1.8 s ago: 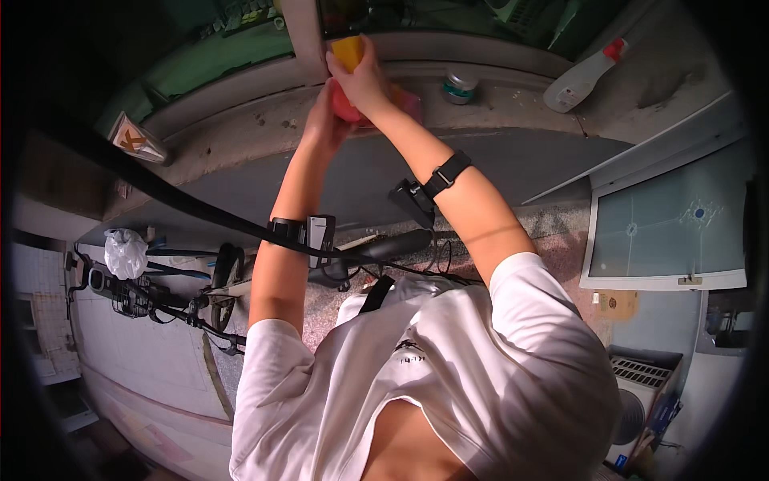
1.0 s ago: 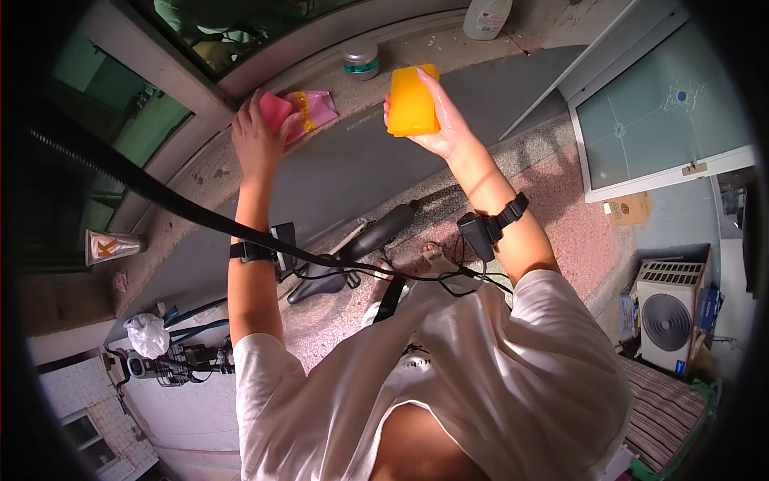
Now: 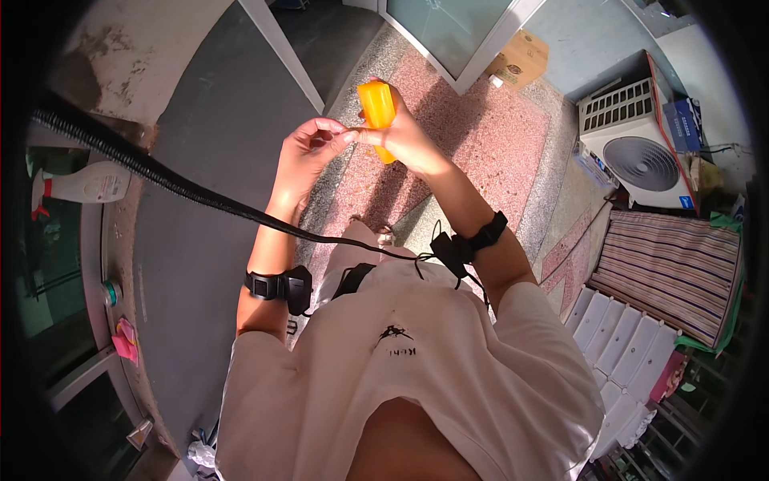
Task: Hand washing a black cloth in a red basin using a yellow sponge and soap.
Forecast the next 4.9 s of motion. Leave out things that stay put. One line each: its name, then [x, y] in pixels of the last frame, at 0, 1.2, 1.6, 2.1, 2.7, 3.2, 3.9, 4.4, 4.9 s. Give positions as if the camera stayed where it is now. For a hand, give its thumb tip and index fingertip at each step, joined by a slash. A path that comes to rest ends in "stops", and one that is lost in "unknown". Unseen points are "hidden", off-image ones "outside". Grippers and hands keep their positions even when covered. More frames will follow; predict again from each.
yellow soap bar: [379, 115] outside outside outside [109, 53] [83, 103] [54, 195] [59, 271] [64, 298]
left hand: [348, 137]/[343, 133] outside outside [144, 9]/[145, 11] [111, 123]/[111, 122] [94, 200]/[93, 201] [76, 253]/[72, 252] [74, 304]/[77, 303] [91, 298]/[90, 309]
right hand: [349, 137]/[372, 80] outside outside outside [103, 54]/[106, 62] [78, 106]/[82, 109] [52, 197]/[56, 201] [58, 271]/[62, 274] [64, 299]/[67, 300]

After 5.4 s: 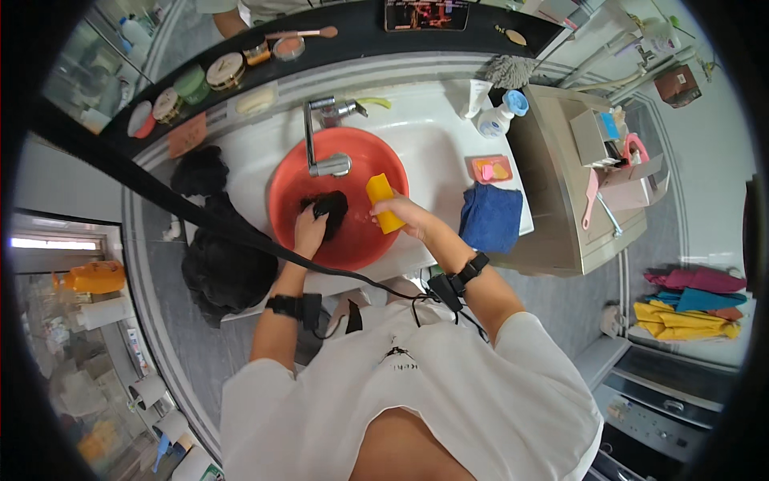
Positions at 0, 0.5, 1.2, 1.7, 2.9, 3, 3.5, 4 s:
yellow soap bar: [384, 203] [379, 191] [334, 218] [348, 213] [343, 213] [365, 189] [357, 205] [322, 237]
small wet black cloth: [327, 212] [324, 225] [320, 217] [335, 233] [346, 243] [354, 232] [347, 233] [350, 217]
left hand: [326, 215]/[322, 203] [295, 222]/[307, 208] [318, 211]/[342, 202] [340, 218]/[356, 204] [333, 216]/[355, 204] [332, 214]/[356, 201] [334, 213]/[355, 199] [321, 225]/[337, 208]
right hand: [373, 210]/[375, 194] [371, 203]/[364, 178] [322, 239]/[322, 202] [336, 230]/[344, 198] [331, 227]/[338, 196] [350, 197]/[364, 173] [342, 216]/[356, 190] [313, 253]/[313, 223]

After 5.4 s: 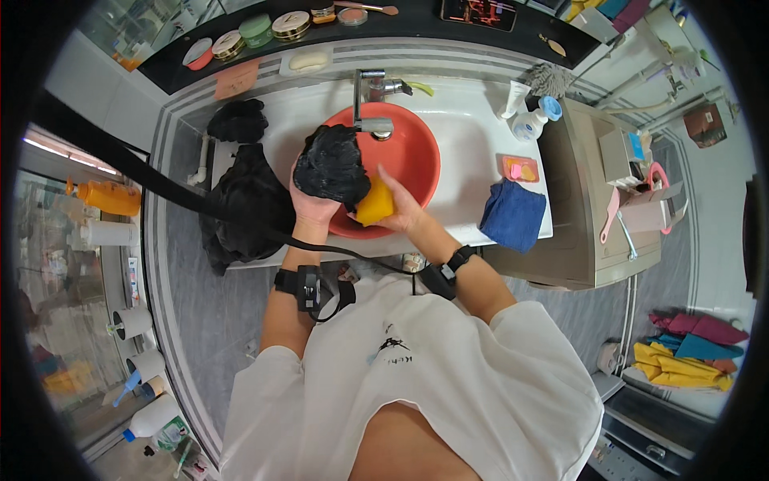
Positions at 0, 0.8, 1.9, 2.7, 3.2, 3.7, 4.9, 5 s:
yellow soap bar: [375, 202] [364, 196] [342, 191] [382, 175] [357, 197] [349, 201] [387, 195] [386, 199]
small wet black cloth: [330, 166] [371, 178] [363, 182] [361, 205] [348, 206] [348, 190] [340, 200] [340, 199]
left hand: [301, 161]/[320, 141] [332, 175]/[356, 178] [339, 185]/[354, 177] [347, 185]/[363, 179] [331, 194]/[350, 184] [322, 195]/[341, 186] stops
right hand: [384, 165]/[363, 177] [348, 199]/[347, 170] [335, 205]/[344, 178] [349, 172]/[371, 158] [323, 211]/[338, 185] [316, 213]/[330, 188] [381, 179]/[370, 176] [380, 184]/[369, 182]

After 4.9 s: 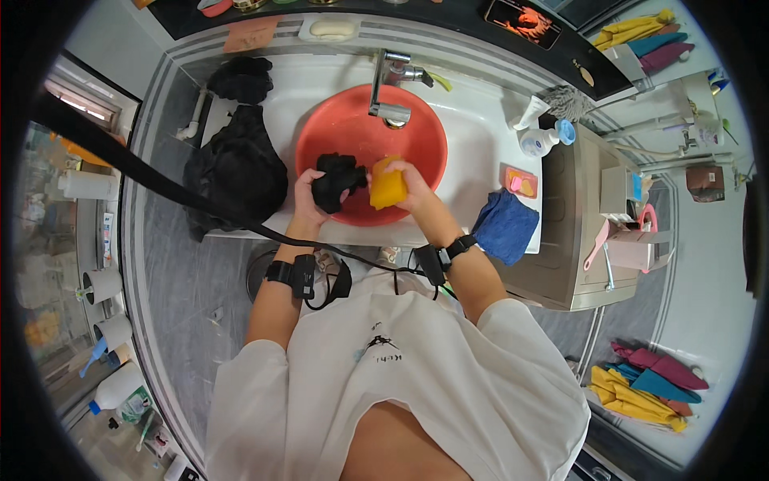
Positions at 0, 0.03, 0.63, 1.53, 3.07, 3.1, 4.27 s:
yellow soap bar: [387, 184] [385, 188] [358, 160] [333, 171] [352, 149] [356, 146] [389, 120]
small wet black cloth: [336, 180] [337, 179] [324, 166] [335, 209] [339, 199] [338, 195] [326, 132]
left hand: [321, 172]/[337, 164] [320, 170]/[339, 162] [304, 163]/[325, 163] [311, 160]/[335, 155] [315, 150]/[337, 161] [317, 148]/[339, 162] [296, 151]/[302, 159]
right hand: [384, 167]/[372, 161] [383, 171]/[370, 166] [361, 152]/[332, 130] [301, 190]/[314, 158] [319, 146]/[336, 124] [322, 145]/[340, 125] [382, 101]/[353, 49]

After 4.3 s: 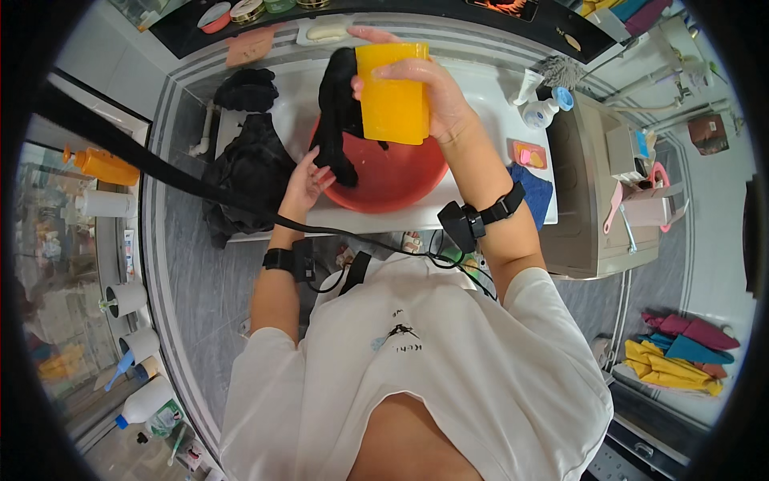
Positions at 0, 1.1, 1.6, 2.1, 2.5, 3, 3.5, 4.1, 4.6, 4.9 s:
yellow soap bar: [393, 94] [357, 134] [353, 144] [376, 158] [395, 179] [314, 170] [355, 162] [388, 153] [404, 152] [391, 150]
small wet black cloth: [339, 111] [344, 172] [330, 180] [328, 171] [315, 184] [341, 152] [348, 149] [354, 180] [361, 182] [354, 185]
left hand: [311, 149]/[318, 157] [330, 155]/[347, 146] [324, 159]/[335, 159] [310, 152]/[328, 159] [291, 167]/[309, 164] [323, 151]/[341, 147] [341, 161]/[350, 146] [364, 156]/[370, 144] [358, 153]/[374, 149] [344, 159]/[362, 155]
right hand: [384, 76]/[352, 39] [313, 149]/[334, 122] [313, 156]/[334, 134] [346, 152]/[353, 151] [356, 188]/[357, 171] [305, 184]/[302, 152] [321, 180]/[331, 145] [341, 153]/[362, 127] [344, 155]/[366, 129] [328, 158]/[348, 131]

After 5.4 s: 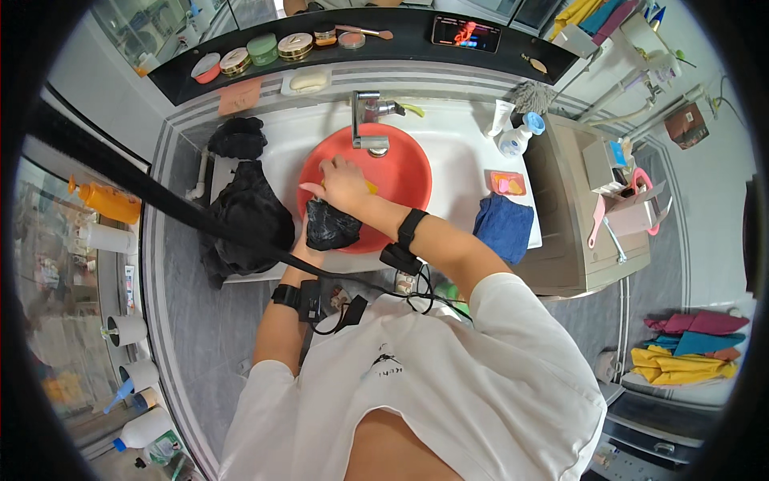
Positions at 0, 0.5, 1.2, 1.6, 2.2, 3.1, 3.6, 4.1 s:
yellow soap bar: [367, 189] [369, 214] [382, 203] [365, 227] [382, 207] [388, 205] [378, 213] [382, 197]
small wet black cloth: [330, 225] [329, 215] [341, 208] [336, 200] [343, 204] stops
left hand: [314, 206]/[331, 200] [312, 204]/[331, 200] [314, 192]/[339, 194] [328, 193]/[347, 192] [322, 197]/[336, 194] [336, 192]/[354, 194] [331, 199]/[344, 198] [325, 209]/[343, 202]
right hand: [303, 197]/[321, 176] [331, 180]/[345, 177] [381, 178]/[372, 179] [356, 198]/[345, 189] [371, 175]/[376, 177] [334, 199]/[350, 183] [354, 179]/[357, 184] [378, 180]/[375, 181]

